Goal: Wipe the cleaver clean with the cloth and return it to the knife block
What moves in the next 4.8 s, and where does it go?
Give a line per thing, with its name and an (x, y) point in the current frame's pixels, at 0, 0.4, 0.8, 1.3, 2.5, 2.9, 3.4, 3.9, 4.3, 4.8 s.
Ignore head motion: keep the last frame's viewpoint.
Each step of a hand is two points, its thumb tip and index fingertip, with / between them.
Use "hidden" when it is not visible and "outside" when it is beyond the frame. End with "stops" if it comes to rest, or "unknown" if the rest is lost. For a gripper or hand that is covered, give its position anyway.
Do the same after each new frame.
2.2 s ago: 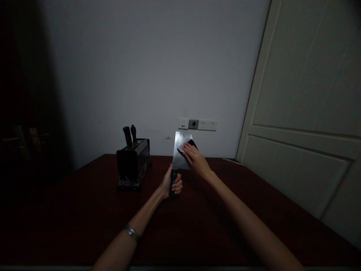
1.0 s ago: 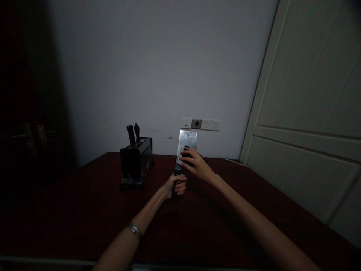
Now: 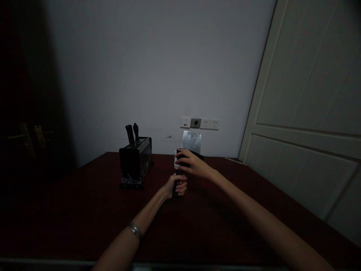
steel cleaver with black handle: (187, 157) (185, 156) (184, 156) (184, 155) (185, 155) (185, 153) (182, 153) (183, 153) (180, 154) (178, 153)
black cloth with white edge: (188, 157) (188, 156) (187, 155) (187, 155) (186, 157) (185, 156) (199, 166) (201, 173) stops
left hand: (186, 179)/(179, 182) (186, 178)/(178, 182) (185, 178)/(179, 181) (185, 177)/(179, 180) (186, 179)/(177, 181) (183, 172)/(180, 178) (175, 164)/(181, 172) (178, 164)/(182, 171) (181, 166)/(180, 173) (184, 168)/(180, 172)
right hand: (179, 168)/(175, 165) (178, 167)/(174, 162) (179, 166)/(174, 161) (178, 165)/(173, 160) (173, 164)/(172, 162) (185, 145)/(185, 145) (203, 157)/(203, 157) (204, 161)/(204, 164) stops

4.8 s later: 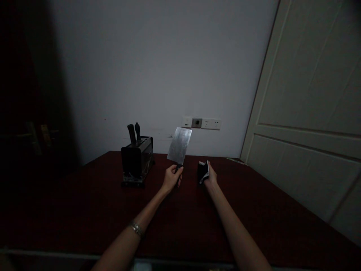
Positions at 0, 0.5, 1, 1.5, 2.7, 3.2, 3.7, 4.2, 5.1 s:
black cloth with white edge: (203, 172) (200, 150) (186, 154) (184, 155) (183, 155) (183, 155) (185, 156) (185, 156) (200, 161)
right hand: (207, 161)/(204, 163) (204, 140)/(203, 139) (182, 160)/(178, 156) (184, 164)/(178, 158) (182, 164)/(179, 163) (181, 163)/(180, 163) (184, 164)/(183, 165) (183, 164)/(180, 165) (207, 152)/(207, 152)

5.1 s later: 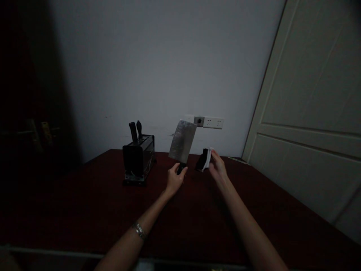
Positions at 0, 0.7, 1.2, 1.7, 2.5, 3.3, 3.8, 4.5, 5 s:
steel cleaver with black handle: (182, 148) (182, 149) (182, 150) (182, 151) (196, 139) (192, 151) (195, 150) (184, 145) (168, 130)
black cloth with white edge: (204, 160) (207, 179) stops
left hand: (187, 167)/(185, 170) (188, 168)/(185, 171) (188, 166)/(186, 169) (187, 165)/(186, 169) (185, 155)/(192, 148) (193, 149)/(202, 144) (198, 148)/(203, 143) (190, 138)/(195, 126) (128, 95)/(136, 93)
right hand: (210, 152)/(210, 151) (191, 176)/(191, 171) (192, 172)/(190, 174) (179, 179)/(177, 180) (199, 159)/(199, 165) (211, 133)/(211, 150) (198, 141)/(198, 135) (186, 124)/(186, 122) (169, 100)/(171, 102)

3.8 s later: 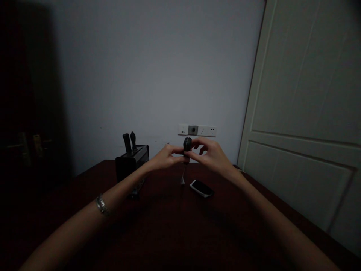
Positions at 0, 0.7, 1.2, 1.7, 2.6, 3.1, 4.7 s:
steel cleaver with black handle: (185, 162) (175, 157) (160, 143) (142, 125) (134, 124) (134, 128) (136, 140)
left hand: (187, 160)/(193, 154) (180, 150)/(185, 138) (121, 110)/(130, 107) unknown
right hand: (187, 153)/(186, 147) (175, 137)/(176, 134) (160, 114)/(162, 115) (141, 98)/(145, 100) (134, 101)/(136, 101) (133, 105)/(136, 105) (133, 135)/(136, 136)

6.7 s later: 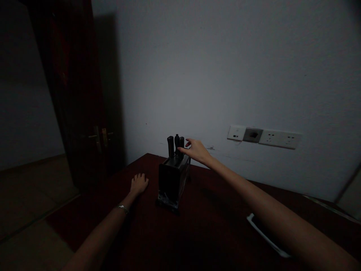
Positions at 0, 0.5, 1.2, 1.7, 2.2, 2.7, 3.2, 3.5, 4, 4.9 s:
honing steel with black handle: (177, 145) (177, 145) (177, 145) (177, 145) (178, 143) (178, 142) (179, 136) (181, 132) (181, 120) (233, 100)
right hand: (179, 149)/(185, 141) (202, 181)/(207, 168) (207, 211)/(206, 203) (209, 211)/(206, 203) unknown

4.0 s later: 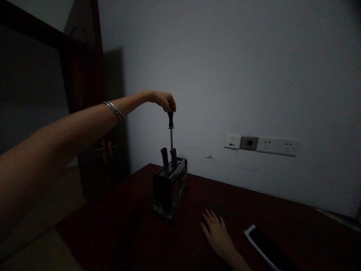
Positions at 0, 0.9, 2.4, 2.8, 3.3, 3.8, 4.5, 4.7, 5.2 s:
honing steel with black handle: (171, 134) (208, 117) (246, 191) (247, 190) (246, 197) (250, 228) (252, 241) stops
left hand: (170, 112)/(175, 113) (201, 88)/(210, 84) (226, 197)/(233, 191) (232, 221)/(237, 215) (235, 248)/(247, 238) (228, 247)/(240, 254) (221, 233)/(228, 232) (241, 250)/(249, 242) (247, 256)/(251, 252)
right hand: (202, 224)/(202, 215) (204, 217)/(201, 209) (244, 185)/(237, 187) (247, 188)/(240, 190) (241, 199)/(241, 203) (243, 228)/(246, 241) (248, 239)/(251, 257) (248, 239)/(251, 256) (247, 239)/(249, 253)

